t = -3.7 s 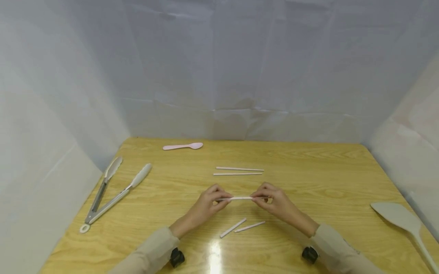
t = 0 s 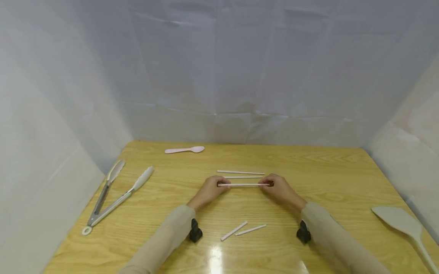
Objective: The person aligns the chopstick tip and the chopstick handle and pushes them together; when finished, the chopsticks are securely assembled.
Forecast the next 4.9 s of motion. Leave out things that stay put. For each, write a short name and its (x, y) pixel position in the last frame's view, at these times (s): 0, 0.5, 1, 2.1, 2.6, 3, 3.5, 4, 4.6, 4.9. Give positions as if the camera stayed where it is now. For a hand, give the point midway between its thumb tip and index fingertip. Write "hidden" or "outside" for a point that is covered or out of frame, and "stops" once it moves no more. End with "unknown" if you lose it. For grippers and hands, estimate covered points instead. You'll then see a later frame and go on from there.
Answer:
left hand: (225, 184) (225, 184) (225, 184) (224, 184) (221, 182) (219, 182) (221, 187) (225, 196) (231, 213) (232, 220)
right hand: (252, 184) (253, 185) (253, 185) (253, 184) (254, 183) (255, 183) (255, 187) (252, 195) (247, 213) (245, 221)

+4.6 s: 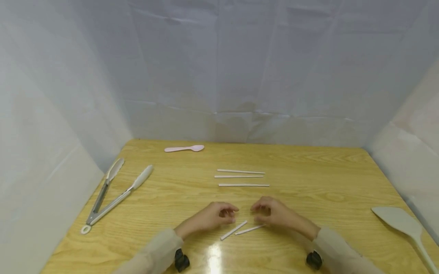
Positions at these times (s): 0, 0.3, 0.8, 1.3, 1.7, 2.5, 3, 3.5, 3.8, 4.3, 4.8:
pale pink chopstick handle: (234, 230) (234, 230) (235, 230) (235, 225) (235, 225) (233, 214) (232, 213) (233, 212) stops
pale pink chopstick tip: (251, 229) (251, 229) (252, 229) (252, 228) (252, 228) (257, 211) stops
left hand: (231, 213) (232, 219) (232, 226) (230, 224) (229, 222) (228, 212) (227, 212) (226, 211) (226, 210) (230, 210) (232, 209)
right hand: (247, 213) (245, 220) (245, 225) (246, 224) (247, 225) (253, 209) (254, 208) (255, 209) (253, 208) (249, 209) (250, 209)

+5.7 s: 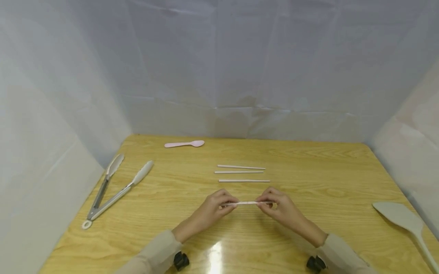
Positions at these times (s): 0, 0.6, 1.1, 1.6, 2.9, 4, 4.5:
pale pink chopstick handle: (235, 203) (235, 203) (234, 202) (232, 199) (233, 189) stops
pale pink chopstick tip: (259, 202) (259, 203) (258, 203) (261, 199) (259, 186) stops
left hand: (232, 203) (231, 202) (230, 201) (225, 197) (224, 189) stops
right hand: (250, 202) (249, 202) (249, 201) (254, 197) (255, 185) stops

